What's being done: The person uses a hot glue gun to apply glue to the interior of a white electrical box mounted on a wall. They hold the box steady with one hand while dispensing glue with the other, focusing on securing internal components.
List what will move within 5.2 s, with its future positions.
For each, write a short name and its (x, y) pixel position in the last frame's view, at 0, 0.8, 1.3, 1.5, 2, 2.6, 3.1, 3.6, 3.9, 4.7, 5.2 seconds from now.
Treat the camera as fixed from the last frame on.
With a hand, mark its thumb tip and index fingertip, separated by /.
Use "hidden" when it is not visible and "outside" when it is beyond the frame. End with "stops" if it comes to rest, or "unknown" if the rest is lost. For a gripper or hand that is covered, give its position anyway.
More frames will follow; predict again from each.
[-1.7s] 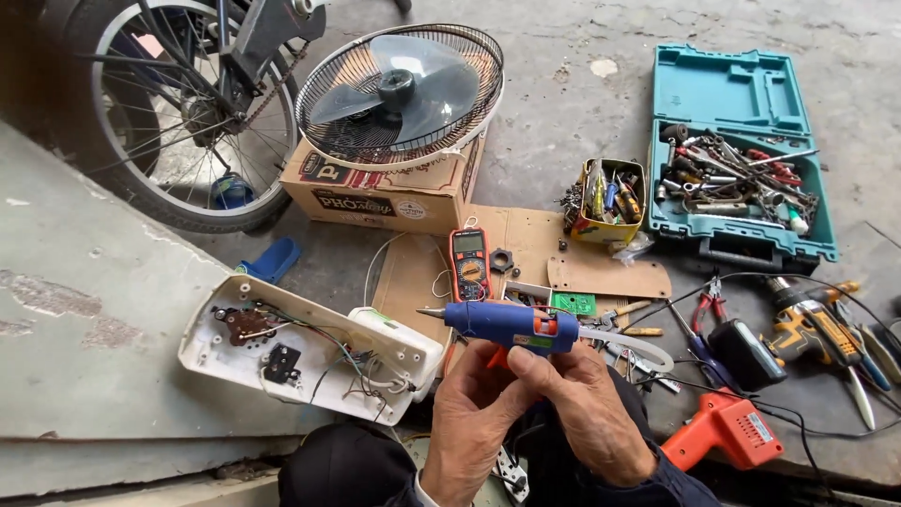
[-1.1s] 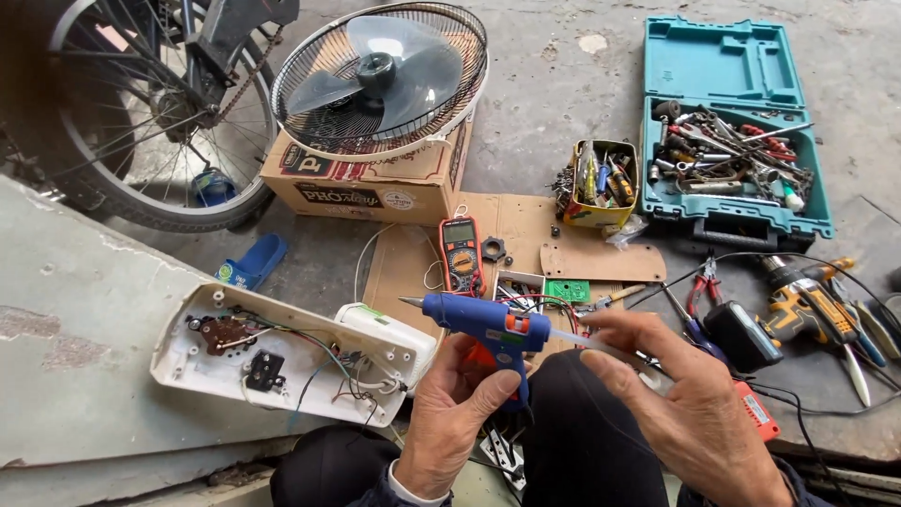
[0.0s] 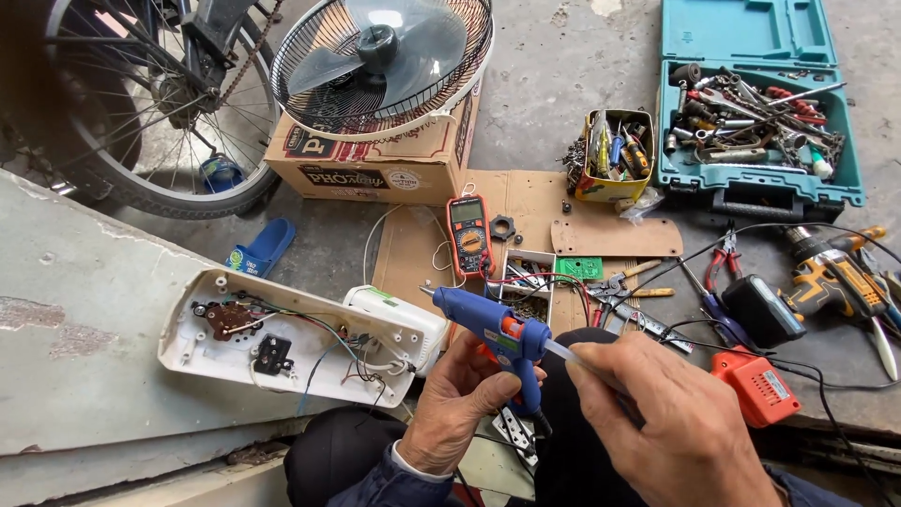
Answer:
blue hot glue gun with glue stick: (496, 327) (501, 331) (499, 359) (506, 364) (504, 347) (504, 351) (517, 352) (491, 309) (480, 329) (364, 330) (329, 354)
white plastic housing with switches and wires: (289, 339) (289, 339) (289, 339) (289, 339) (289, 339) (289, 339) (289, 339) (289, 339) (289, 339) (289, 339) (263, 345)
left hand: (516, 377)/(511, 319) (517, 383)/(517, 332) (537, 408)/(537, 364) (548, 412)/(547, 369) (502, 373)/(524, 348) (499, 382)/(516, 349) (527, 386)/(531, 348) (506, 338)/(502, 322) (481, 370)/(471, 358) (237, 398)/(259, 401) (175, 354)/(162, 362)
right hand: (578, 372)/(583, 361) (579, 371)/(581, 357) (584, 388)/(585, 382) (591, 373)/(580, 378) (573, 399)/(578, 382) (572, 405)/(580, 386) (600, 399)/(588, 405) (621, 430)/(595, 414) (517, 354)/(517, 359) (364, 346)/(355, 360) (324, 381)/(332, 345)

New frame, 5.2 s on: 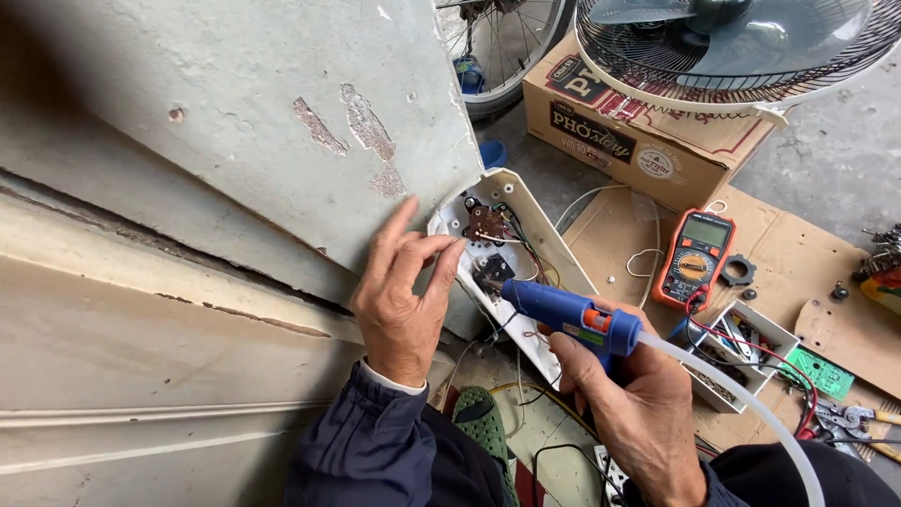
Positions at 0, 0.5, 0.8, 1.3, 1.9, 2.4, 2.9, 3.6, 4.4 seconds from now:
blue hot glue gun with glue stick: (573, 317) (569, 309) (557, 309) (548, 315) (560, 317) (544, 319) (542, 313) (536, 309) (542, 318)
right hand: (559, 341)/(575, 308) (554, 333)/(574, 296) (545, 337)/(564, 302) (532, 339)/(544, 302) (533, 342)/(543, 308) (522, 343)/(533, 312) stops

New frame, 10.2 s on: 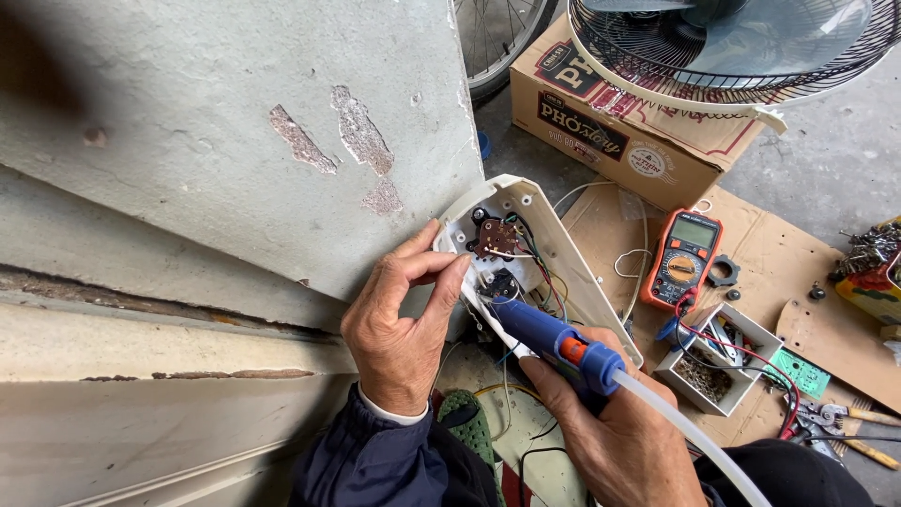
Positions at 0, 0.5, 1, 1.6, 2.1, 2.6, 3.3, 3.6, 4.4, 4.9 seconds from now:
blue hot glue gun with glue stick: (559, 344) (565, 348) (577, 359) (563, 363) (566, 366) (565, 366) (578, 367) (572, 366) (568, 366) (577, 356)
right hand: (531, 369)/(547, 347) (540, 371)/(553, 350) (549, 382)/(556, 358) (539, 388)/(554, 366) (540, 392)/(554, 367) (540, 389)/(556, 369) (549, 387)/(562, 368) (546, 389)/(561, 369) (544, 387)/(559, 372) (552, 373)/(562, 418)

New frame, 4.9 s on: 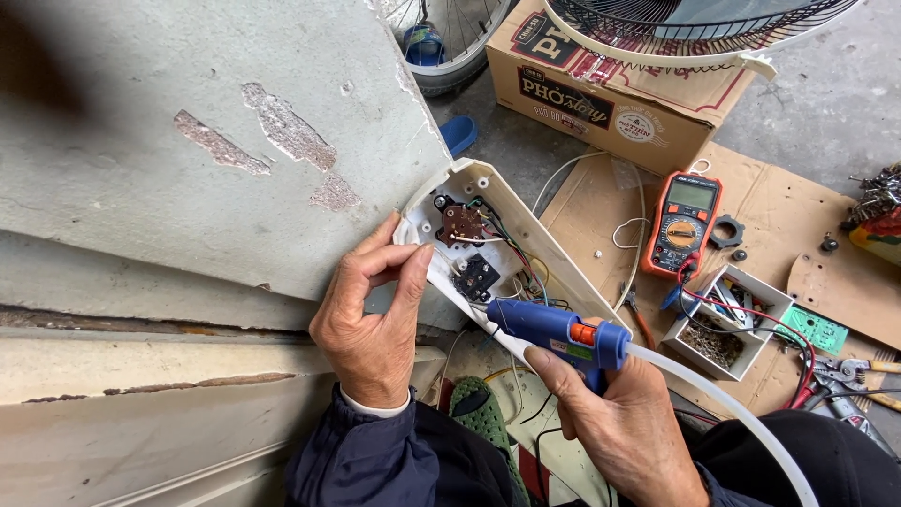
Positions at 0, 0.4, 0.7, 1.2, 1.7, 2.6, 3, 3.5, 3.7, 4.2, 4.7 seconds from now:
right hand: (534, 354)/(548, 398) (533, 345)/(541, 384) (537, 343)/(526, 345) (537, 347)/(547, 388) (537, 349)/(538, 351) (538, 356)/(539, 343) (535, 354)/(542, 344) (534, 355)/(543, 349) (539, 352)/(534, 335) (538, 354)/(540, 349) (539, 350)/(538, 345)

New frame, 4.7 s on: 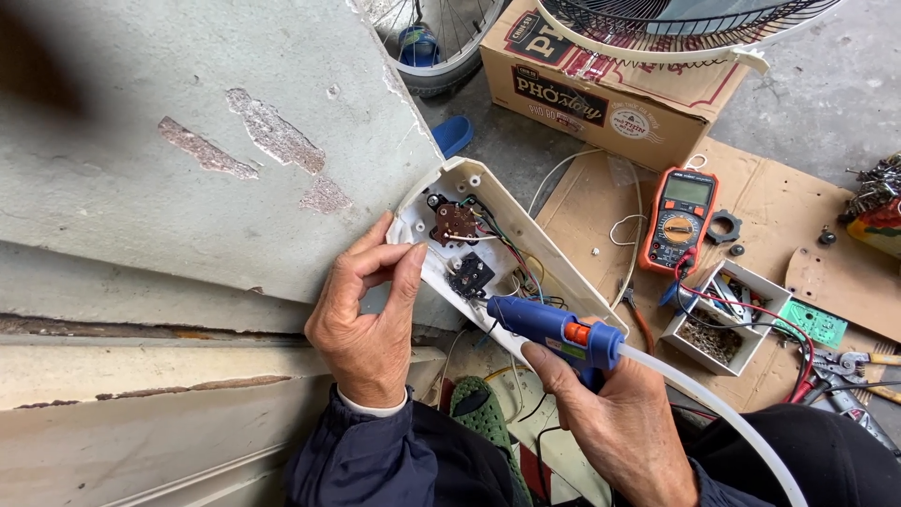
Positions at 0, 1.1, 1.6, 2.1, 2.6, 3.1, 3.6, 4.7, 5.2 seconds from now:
blue hot glue gun with glue stick: (556, 331) (554, 332) (559, 335) (563, 335) (554, 335) (560, 335) (560, 333) (579, 335) (586, 335)
right hand: (533, 350)/(531, 344) (531, 352)/(541, 381) (533, 356)/(540, 381) (536, 352)/(550, 388) (531, 356)/(552, 400) (533, 354)/(545, 369) (533, 351)/(537, 351) (552, 352)/(541, 370) (560, 348)/(551, 375)

